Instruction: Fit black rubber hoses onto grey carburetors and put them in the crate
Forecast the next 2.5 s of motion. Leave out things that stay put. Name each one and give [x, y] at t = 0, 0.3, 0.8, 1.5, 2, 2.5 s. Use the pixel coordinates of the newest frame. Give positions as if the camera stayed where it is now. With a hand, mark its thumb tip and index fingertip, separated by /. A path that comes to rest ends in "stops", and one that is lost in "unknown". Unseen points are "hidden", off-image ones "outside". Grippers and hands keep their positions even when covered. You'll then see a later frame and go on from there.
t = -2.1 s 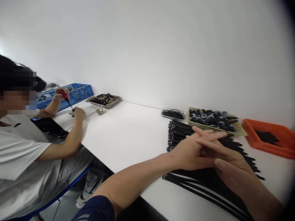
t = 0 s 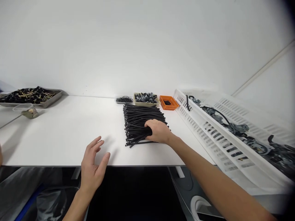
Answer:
left hand: [108, 152]/[105, 142] [112, 151]/[108, 142] [114, 150]/[110, 144] stops
right hand: [148, 136]/[144, 128] [149, 139]/[146, 133] [151, 146]/[145, 136] [150, 147]/[141, 132] [149, 147]/[138, 134] [147, 147]/[137, 133]

